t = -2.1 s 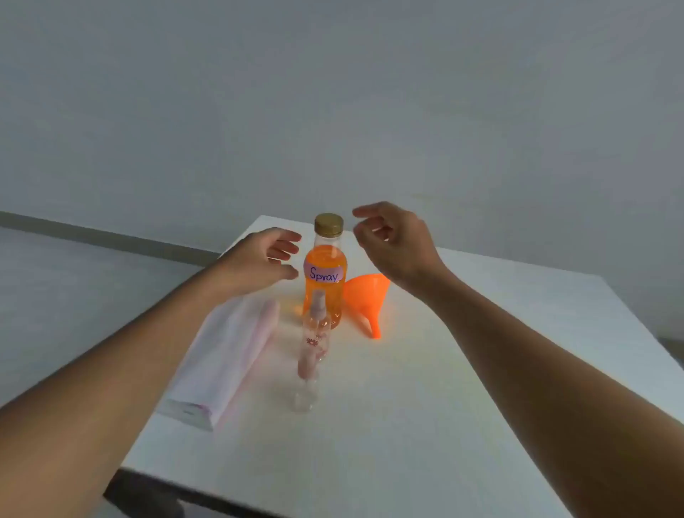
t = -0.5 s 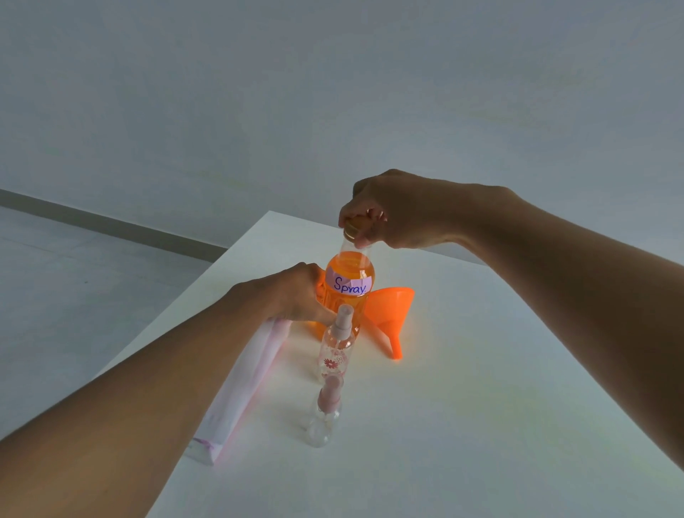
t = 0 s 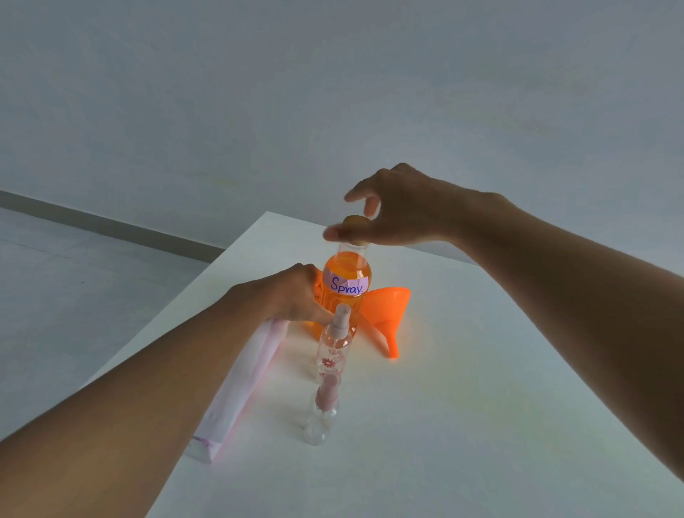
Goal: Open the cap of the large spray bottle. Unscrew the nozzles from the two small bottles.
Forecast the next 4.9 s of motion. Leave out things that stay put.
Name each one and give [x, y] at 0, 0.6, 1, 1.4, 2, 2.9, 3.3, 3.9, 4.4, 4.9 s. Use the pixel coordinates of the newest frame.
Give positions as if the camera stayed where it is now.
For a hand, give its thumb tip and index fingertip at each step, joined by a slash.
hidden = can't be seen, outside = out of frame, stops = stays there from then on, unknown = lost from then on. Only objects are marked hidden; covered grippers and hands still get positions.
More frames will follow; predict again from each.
gold bottle cap: [356, 224] [359, 218] [372, 299] [383, 370] stops
small clear bottle with red print: [332, 354] [332, 354] [332, 354] [332, 354] [425, 346] [534, 460] [517, 454] [526, 465] [519, 445] [653, 465]
pale pink spray nozzle with long tube: [341, 318] [341, 318] [341, 318] [341, 318] [483, 334] [602, 472] [580, 466] [577, 472] [635, 464] outside
left hand: [348, 317]/[336, 310] [346, 318]/[331, 313] [324, 320]/[323, 292] [336, 362]/[330, 327] [462, 391]/[445, 339] [581, 497]/[558, 443] [554, 497]/[537, 436] [565, 508]/[542, 442] [549, 470]/[523, 424] [676, 491]/[642, 440]
right hand: [329, 233]/[347, 211] [371, 225]/[341, 205] [386, 352]/[398, 349] [383, 386]/[383, 382] [486, 399]/[486, 380] [618, 462]/[578, 429] [583, 462]/[560, 424] [580, 448]/[559, 458] [630, 470]/[618, 446] outside

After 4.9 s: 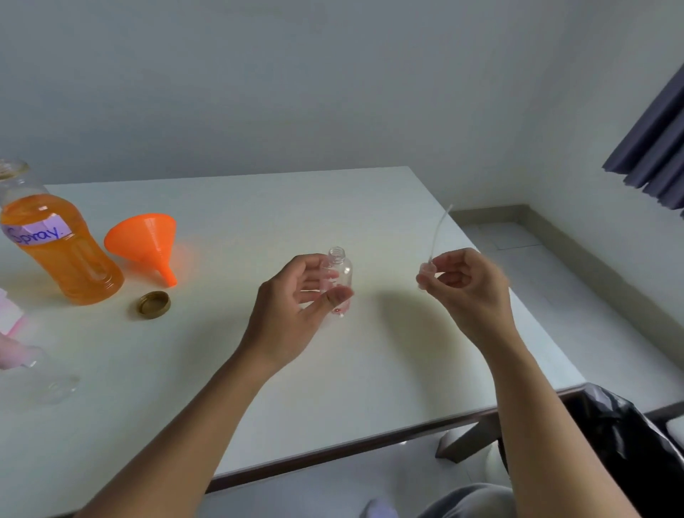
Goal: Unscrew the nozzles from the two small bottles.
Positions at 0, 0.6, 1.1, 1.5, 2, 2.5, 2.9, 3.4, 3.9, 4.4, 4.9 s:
small clear bottle with red print: [338, 280] [396, 280] stops
small plain clear bottle: [45, 375] [45, 375] [45, 375] [45, 375] [137, 341] [218, 331] [224, 327] [228, 328] [230, 328] [237, 332] [205, 297]
pink spray nozzle with short tube: [9, 351] [9, 351] [9, 351] [9, 351] [157, 312] [248, 314] [264, 312] [266, 311] [272, 313] [288, 309] [315, 311]
left hand: [348, 291]/[334, 265] [410, 291]/[393, 262] [303, 370]/[294, 326] [60, 415]/[12, 399] [149, 344]/[141, 311] [230, 344]/[227, 304] [227, 330]/[236, 298] [230, 338]/[236, 307] [233, 340]/[240, 308] [240, 339]/[246, 310] [212, 306]/[209, 276]
right hand: [424, 274]/[436, 268] [431, 275]/[437, 258] [413, 327]/[404, 311] [248, 378]/[240, 335] [240, 378]/[239, 333] [232, 312]/[244, 322] [259, 320]/[253, 308] [264, 318]/[261, 291] [259, 318]/[265, 282] [281, 322]/[275, 307] [310, 312]/[308, 303]

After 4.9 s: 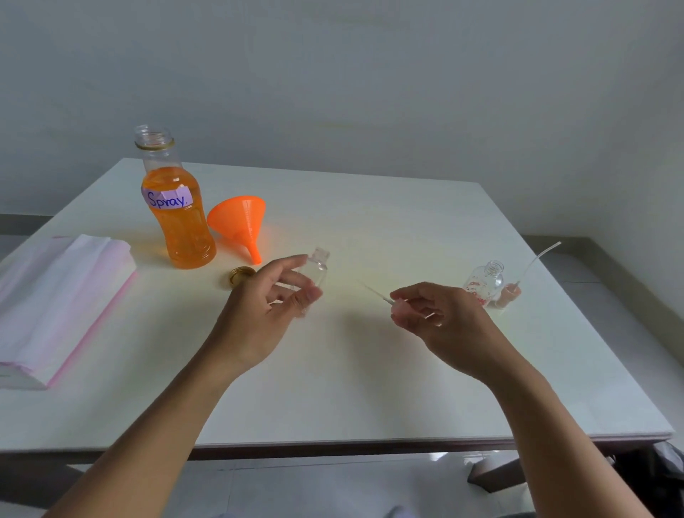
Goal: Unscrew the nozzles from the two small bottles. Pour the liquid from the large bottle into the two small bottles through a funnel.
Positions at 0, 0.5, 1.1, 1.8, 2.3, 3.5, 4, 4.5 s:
large bottle labeled Spray: [175, 206] [175, 206] [175, 206] [175, 206] [175, 205] [271, 271] [279, 271] [280, 273]
orange funnel: [239, 222] [239, 222] [239, 222] [239, 222] [238, 222] [414, 218] [409, 223] [396, 248]
small plain clear bottle: [309, 278] [370, 291] [378, 306] stops
pink spray nozzle with short tube: [402, 308] [408, 293] [408, 286] [408, 286] [408, 286] [408, 286] [408, 286] hidden
left hand: [320, 286]/[312, 259] [378, 309]/[367, 284] [381, 343]/[362, 288] [170, 232]/[126, 210] [199, 209]/[142, 182] [299, 290]/[259, 242] [302, 291]/[268, 242] [304, 293]/[269, 244]
right hand: [397, 308]/[395, 300] [407, 289]/[411, 287] [412, 316]/[424, 298] [254, 309]/[257, 273] [217, 232]/[255, 188] [386, 251]/[439, 179] [384, 258]/[432, 186] [380, 290]/[415, 209]

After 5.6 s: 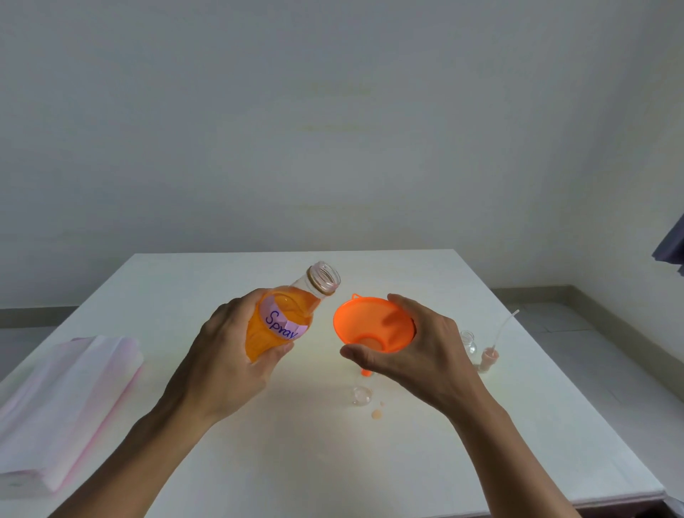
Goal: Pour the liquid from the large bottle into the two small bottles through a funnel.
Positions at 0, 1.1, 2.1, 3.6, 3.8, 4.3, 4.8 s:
large bottle labeled Spray: [278, 321] [288, 298] stops
left hand: [290, 345]/[271, 290] [281, 328]/[290, 272] [280, 321]/[289, 266] stops

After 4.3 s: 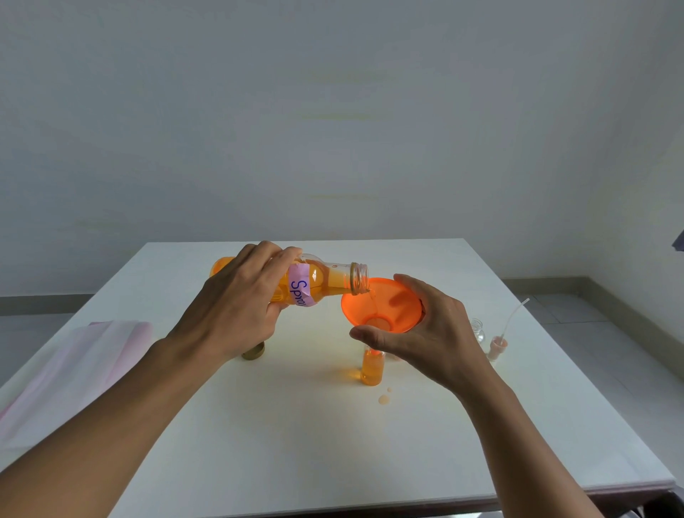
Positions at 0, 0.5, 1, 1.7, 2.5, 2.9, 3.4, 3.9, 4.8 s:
large bottle labeled Spray: [293, 282] [293, 282] [293, 286] [290, 297] [344, 280] [387, 276] [394, 269] [398, 262] [400, 262]
orange funnel: [382, 308] [382, 308] [382, 306] [385, 302] [522, 269] [516, 281] [492, 293] stops
left hand: [283, 307]/[295, 254] [284, 306]/[295, 254] [290, 306]/[295, 254] [301, 319]/[284, 268] [362, 306]/[335, 250] [403, 300]/[377, 243] [390, 289]/[399, 236] [386, 281]/[405, 234] [387, 279]/[407, 232]
right hand: [358, 334]/[394, 272] [358, 333]/[393, 271] [360, 333]/[397, 268] [363, 326]/[400, 259] [506, 272]/[541, 239] [497, 284]/[535, 253] [469, 306]/[510, 257] stops

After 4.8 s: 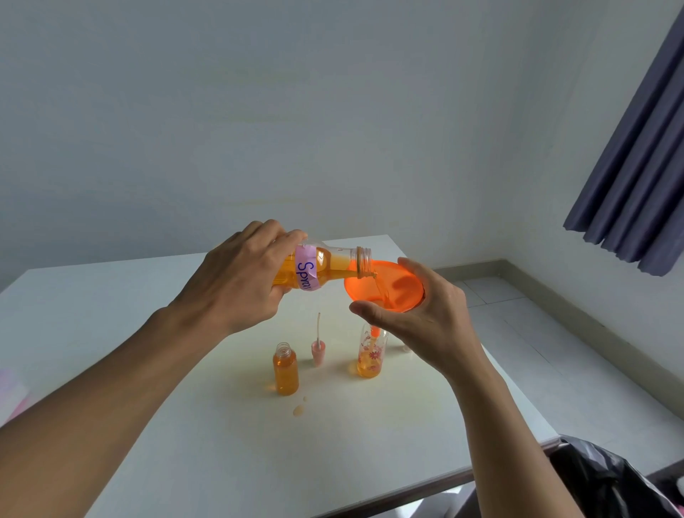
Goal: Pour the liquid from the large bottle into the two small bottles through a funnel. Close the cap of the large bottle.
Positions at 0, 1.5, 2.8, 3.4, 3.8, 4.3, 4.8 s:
large bottle labeled Spray: [296, 266] [291, 265] [295, 264] [291, 270] [275, 281] [234, 285] [72, 301]
orange funnel: [384, 289] [382, 286] [383, 287] [382, 284] [380, 280] [384, 265] [166, 272]
left hand: [285, 285]/[300, 234] [282, 284]/[295, 233] [282, 283]/[298, 231] [294, 290]/[293, 236] [284, 305]/[270, 250] [246, 304]/[220, 253] [99, 310]/[62, 283]
right hand: [358, 306]/[400, 254] [355, 302]/[400, 249] [355, 302]/[399, 249] [354, 303]/[399, 245] [348, 297]/[399, 241] [347, 278]/[407, 218] [128, 286]/[187, 226]

